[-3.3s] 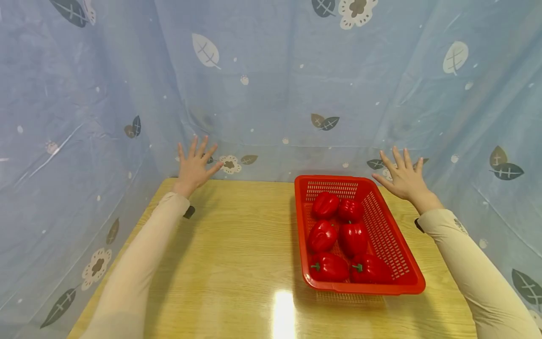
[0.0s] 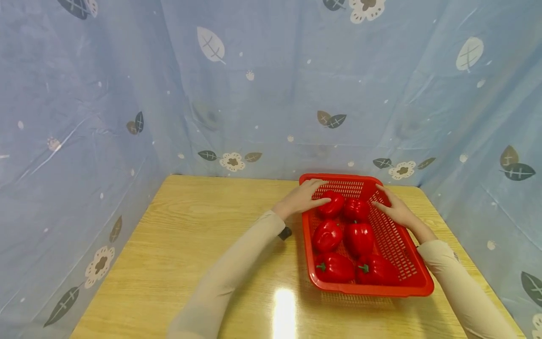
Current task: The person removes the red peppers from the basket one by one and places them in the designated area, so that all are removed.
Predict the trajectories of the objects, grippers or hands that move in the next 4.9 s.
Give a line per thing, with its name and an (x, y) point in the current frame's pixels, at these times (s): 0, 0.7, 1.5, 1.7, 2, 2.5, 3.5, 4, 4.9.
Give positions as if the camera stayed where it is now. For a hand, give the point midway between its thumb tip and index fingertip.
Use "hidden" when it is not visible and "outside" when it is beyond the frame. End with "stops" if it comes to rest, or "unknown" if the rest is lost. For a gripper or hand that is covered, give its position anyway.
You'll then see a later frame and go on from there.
red bell pepper: (331, 204) (331, 204) (333, 202) (333, 201) (333, 199) (334, 196) (315, 181) (300, 180) (274, 194)
left hand: (331, 192) (338, 193) (338, 201) (337, 201) (338, 198) (339, 195) (319, 179) (302, 179) (276, 192)

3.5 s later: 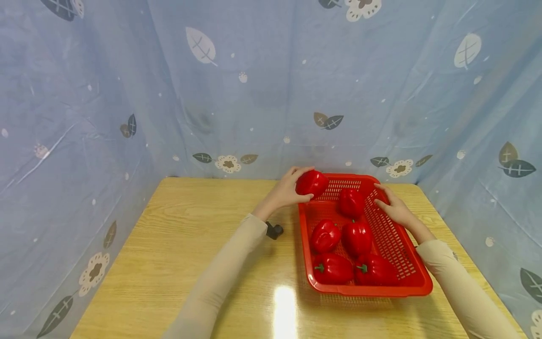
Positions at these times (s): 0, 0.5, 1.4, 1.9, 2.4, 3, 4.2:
red bell pepper: (312, 184) (296, 183) (270, 197) (260, 201) (255, 204) stops
left hand: (316, 181) (298, 181) (272, 195) (262, 200) (257, 201) (257, 200) (271, 190)

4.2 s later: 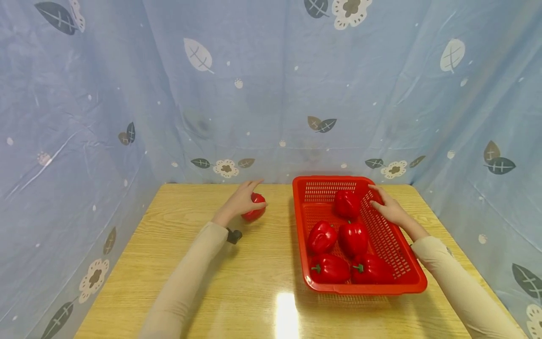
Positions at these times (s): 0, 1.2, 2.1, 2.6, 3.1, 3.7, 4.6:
left hand: (267, 192) (318, 202) (336, 224) (335, 231) (332, 236) (330, 236) (330, 226)

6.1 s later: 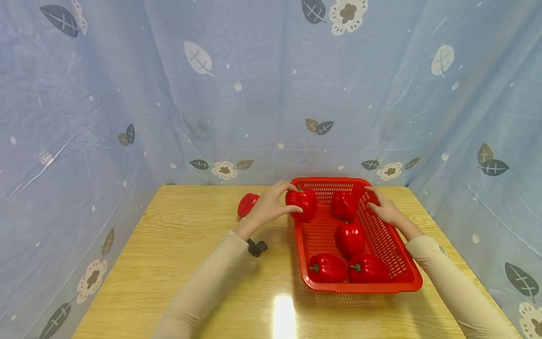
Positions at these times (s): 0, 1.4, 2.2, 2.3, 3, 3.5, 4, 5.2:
red bell pepper: (302, 203) (252, 198) (229, 198) (227, 199) (225, 204) (226, 205) stops
left hand: (302, 202) (251, 194) (228, 193) (226, 193) (225, 197) (227, 198) (230, 196) (241, 187)

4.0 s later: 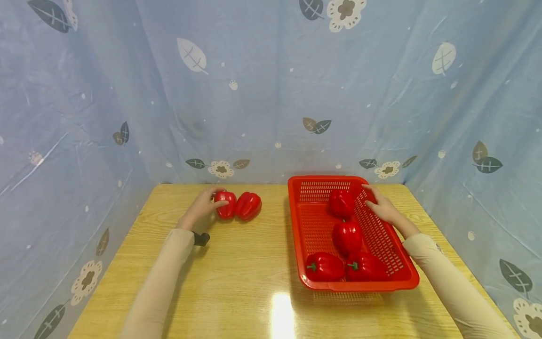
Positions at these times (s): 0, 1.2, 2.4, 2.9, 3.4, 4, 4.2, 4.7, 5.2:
left hand: (227, 196) (238, 186) (284, 197) (304, 209) (320, 222) (335, 243) (337, 249) (337, 259) (334, 265)

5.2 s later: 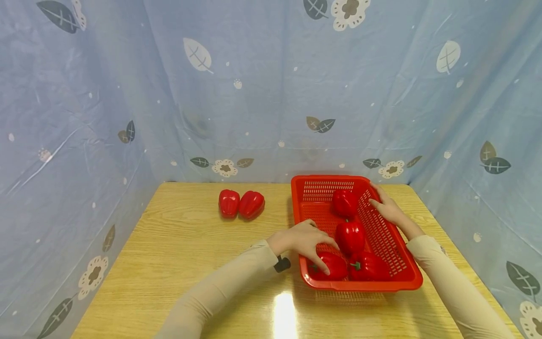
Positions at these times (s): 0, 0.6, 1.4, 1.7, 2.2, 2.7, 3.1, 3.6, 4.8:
red bell pepper: (329, 266) (328, 267) (330, 268) (331, 267) (335, 263) (337, 248) (333, 238) (325, 228) (284, 212)
left hand: (337, 264) (333, 266) (331, 269) (331, 270) (335, 264) (337, 251) (333, 241) (322, 231) (283, 213)

